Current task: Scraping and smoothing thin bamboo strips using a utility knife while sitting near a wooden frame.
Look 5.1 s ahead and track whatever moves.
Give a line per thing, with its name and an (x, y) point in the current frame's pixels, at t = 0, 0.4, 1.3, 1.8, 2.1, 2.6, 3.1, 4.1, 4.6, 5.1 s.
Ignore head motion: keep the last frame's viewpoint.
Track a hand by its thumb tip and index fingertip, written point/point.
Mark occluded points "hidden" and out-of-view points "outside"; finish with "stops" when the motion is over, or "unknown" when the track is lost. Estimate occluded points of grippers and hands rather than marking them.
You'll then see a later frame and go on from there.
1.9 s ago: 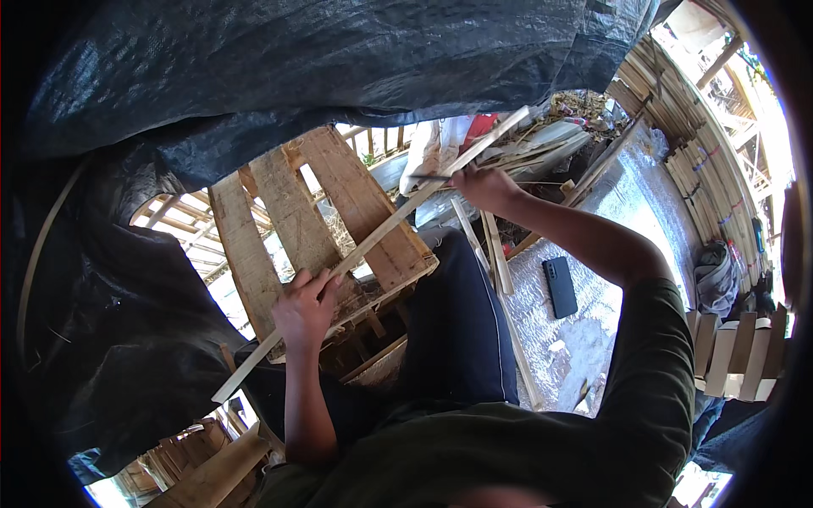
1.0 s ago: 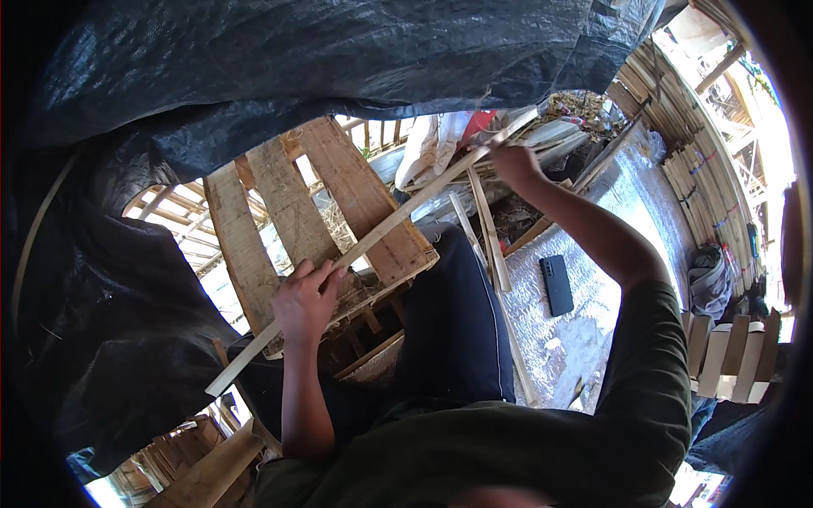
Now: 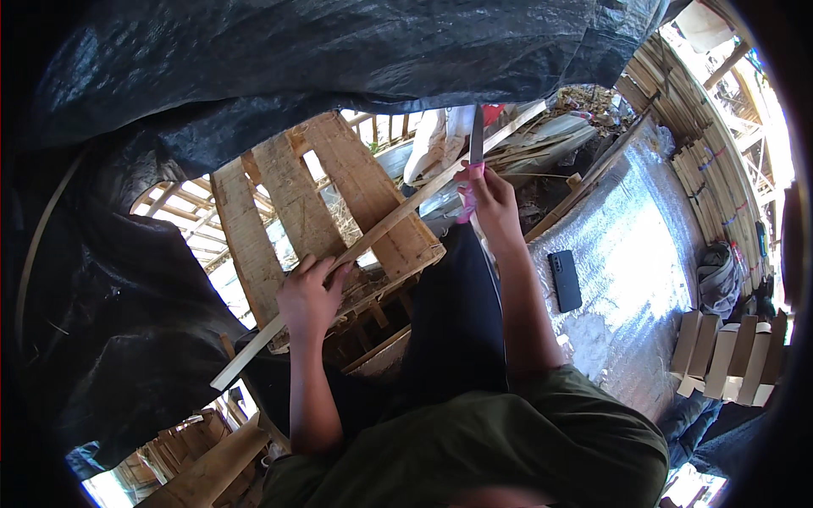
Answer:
long thin bamboo strip: (376, 232) (354, 252) (342, 269) (320, 265) (321, 259) (303, 271) stops
pink-handled knife: (476, 165) (338, 183) (357, 201) (372, 191) (364, 202) (371, 189) (368, 181) (319, 199) (311, 220) (321, 193)
left hand: (346, 266)/(332, 260) (347, 265)/(336, 259) (345, 278)/(343, 266) (308, 272)/(309, 270) (299, 269)/(300, 261) (367, 291)/(372, 255) (363, 301)/(373, 264) (333, 302)/(339, 249) (312, 302)/(339, 247) (317, 310)/(337, 250)
right hand: (468, 174)/(459, 177) (348, 186)/(347, 182) (367, 186)/(336, 186) (378, 188)/(355, 188) (375, 198)/(345, 210) (380, 189)/(349, 185) (380, 182)/(353, 176) (320, 201)/(318, 172) (308, 227)/(321, 192) (324, 200)/(322, 180)

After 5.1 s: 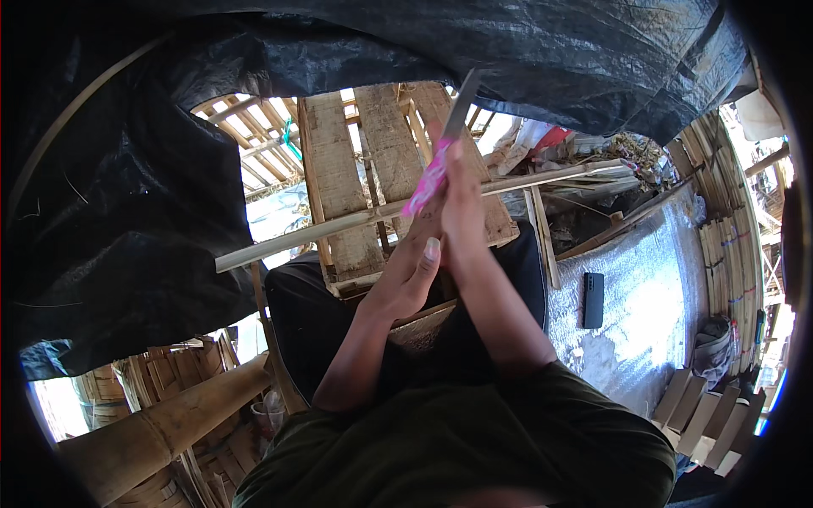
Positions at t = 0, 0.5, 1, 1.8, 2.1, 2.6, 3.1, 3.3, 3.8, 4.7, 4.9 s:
long thin bamboo strip: (401, 207) (401, 207) (401, 207) (439, 208) (450, 207) (457, 214) (420, 186) (392, 172) (393, 189) (383, 188) (384, 190)
pink-handled knife: (446, 142) (466, 115) (475, 141) (556, 196) (548, 195) (522, 188) (544, 192) (490, 230) (467, 218) (447, 159) (417, 157)
left hand: (431, 239)/(446, 196) (429, 244)/(434, 198) (419, 237)/(420, 194) (422, 211)/(415, 207) (430, 216)/(422, 213) (442, 221)/(440, 210) (378, 221)/(375, 217) (349, 216)/(343, 210) (356, 223)/(352, 219) (350, 229)/(346, 226) (355, 231)/(350, 229)
right hand: (458, 146)/(442, 132) (478, 120)/(449, 99) (490, 145)/(458, 133) (563, 200)/(541, 197) (548, 197)/(536, 207) (506, 190)/(519, 202) (541, 200)/(531, 196) (500, 232)/(499, 230) (474, 223)/(478, 222) (460, 158)/(467, 160) (421, 165)/(429, 159)

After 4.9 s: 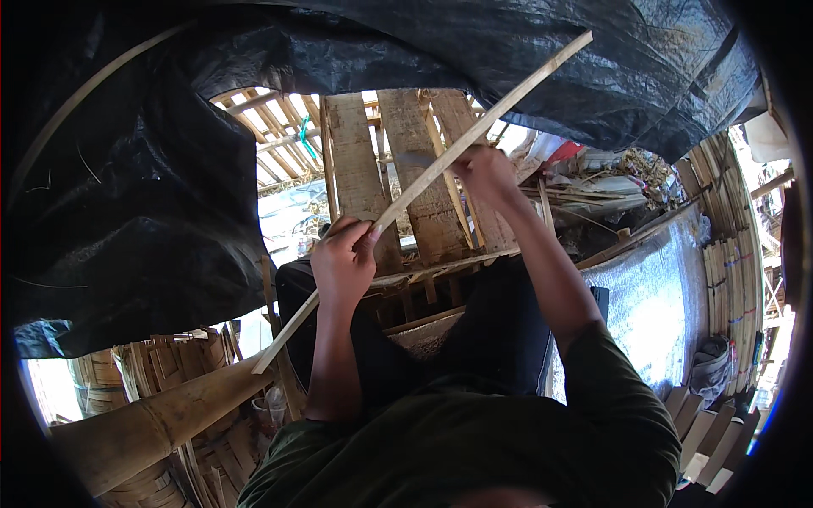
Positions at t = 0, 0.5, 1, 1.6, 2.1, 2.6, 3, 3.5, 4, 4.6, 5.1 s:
long thin bamboo strip: (412, 192) (416, 191) (439, 201) (473, 219) (543, 251) (543, 251) (543, 251) (543, 251) (543, 251) (457, 218) (470, 219)
pink-handled knife: (438, 163) (484, 102) (576, 207) (577, 225) (557, 218) (577, 195) (575, 203) (569, 208) (570, 206) (563, 208) (509, 189)
left hand: (375, 230)/(370, 228) (382, 228)/(376, 228) (394, 230)/(390, 229) (438, 219)/(436, 209) (473, 201)/(488, 170) (466, 236)/(535, 227) outside/(711, 371) outside/(708, 362) (558, 255)/(543, 172) (456, 221)/(449, 209) (468, 219)/(457, 217)
right hand: (443, 171)/(450, 166) (480, 105)/(484, 109) (573, 209)/(570, 216) (569, 221)/(557, 224) (546, 215)/(527, 208) (590, 186)/(560, 173) (587, 194)/(555, 182) (582, 201)/(550, 194) (577, 202)/(550, 204) (562, 208)/(544, 222) (512, 192)/(515, 218)

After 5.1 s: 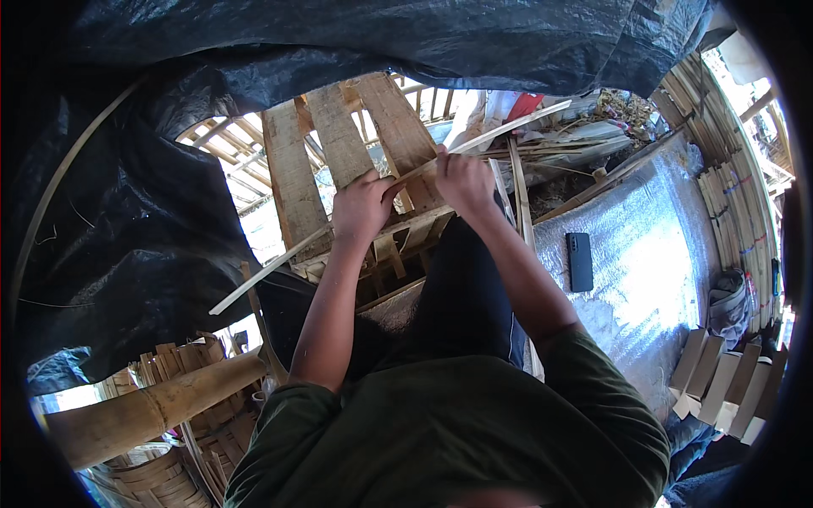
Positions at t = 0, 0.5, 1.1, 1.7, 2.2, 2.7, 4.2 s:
pink-handled knife: (438, 150) (432, 160) (491, 136) (489, 136) (458, 156) (542, 133) (437, 161)
right hand: (440, 152)/(454, 177) (446, 150)/(456, 172) (492, 136)/(500, 155) (480, 142)/(497, 152) (459, 157)/(474, 156) (531, 141)/(534, 134) (451, 151)/(464, 160)

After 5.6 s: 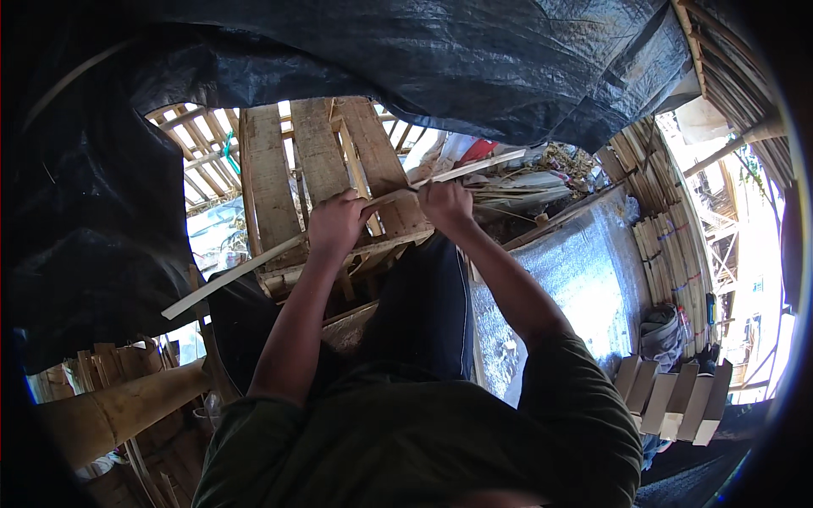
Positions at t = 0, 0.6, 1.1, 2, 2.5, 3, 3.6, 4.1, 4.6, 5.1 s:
long thin bamboo strip: (360, 208) (368, 206) (373, 204) (366, 207) (369, 201) (370, 230) (361, 228) (357, 225) (357, 198) (364, 203)
pink-handled knife: (418, 189) (495, 172) (503, 170) (521, 177) (460, 222) (452, 193) (436, 182) (455, 179) (425, 179) (378, 188)
left hand: (377, 208)/(365, 208) (381, 208)/(366, 208) (378, 207)/(364, 207) (375, 209)/(362, 206) (370, 208)/(358, 201) (373, 233)/(366, 226) (338, 247)/(335, 232) (338, 243)/(333, 237) (360, 204)/(355, 203) (367, 204)/(357, 206)
right hand: (433, 181)/(442, 192) (490, 171)/(492, 185) (504, 171)/(505, 182) (517, 178)/(523, 189) (451, 220)/(456, 240) (430, 189)/(437, 209) (414, 192)/(422, 207) (433, 184)/(437, 191) (427, 172)/(429, 190) (384, 182)/(394, 196)

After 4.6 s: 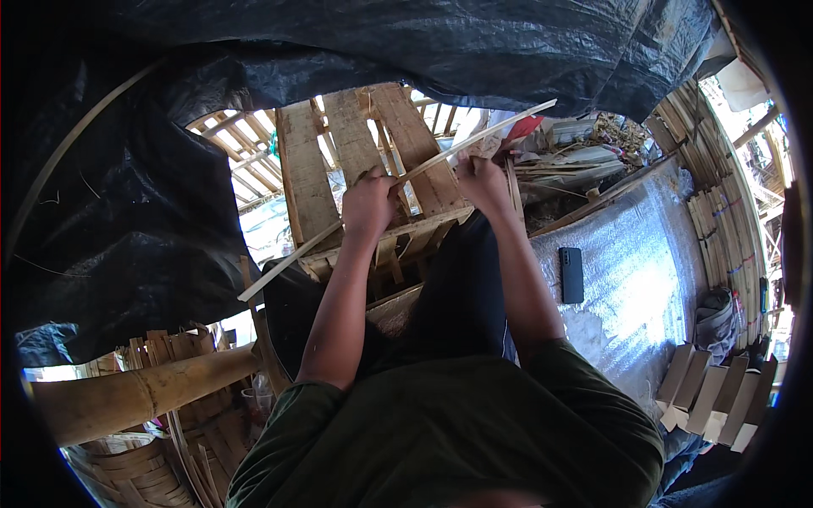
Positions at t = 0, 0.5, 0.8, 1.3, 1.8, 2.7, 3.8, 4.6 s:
pink-handled knife: (462, 157) (418, 170) (468, 149) (422, 169) (466, 151) (450, 160) (494, 138) (456, 161)
left hand: (400, 187)/(395, 186) (407, 187)/(397, 189) (412, 187)/(400, 192) (409, 180)/(394, 188) (416, 182)/(397, 189) (410, 186)/(393, 189) stops
right hand: (463, 150)/(468, 169) (422, 164)/(434, 177) (467, 145)/(476, 158) (436, 161)/(450, 176) (464, 153)/(475, 163) (445, 159)/(462, 167) (487, 144)/(498, 150) (447, 163)/(464, 169)

